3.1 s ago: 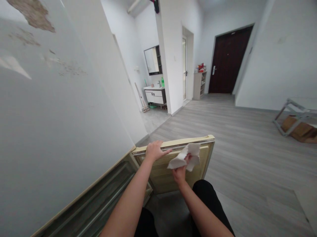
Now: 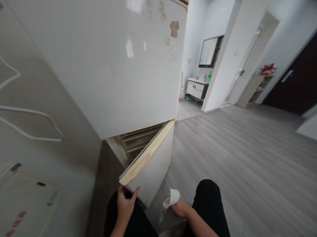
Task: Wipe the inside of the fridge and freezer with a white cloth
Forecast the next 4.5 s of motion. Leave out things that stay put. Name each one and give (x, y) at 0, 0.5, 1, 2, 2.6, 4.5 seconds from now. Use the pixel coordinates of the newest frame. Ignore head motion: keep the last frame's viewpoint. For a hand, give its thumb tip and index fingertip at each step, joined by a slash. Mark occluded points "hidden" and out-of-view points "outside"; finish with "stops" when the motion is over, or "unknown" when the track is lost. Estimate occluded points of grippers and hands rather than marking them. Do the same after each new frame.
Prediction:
small white freezer door with cream trim: (151, 165) (145, 158) stops
left hand: (138, 189)/(128, 184) (130, 173)/(117, 171) (132, 174)/(115, 174) (132, 174)/(117, 172) stops

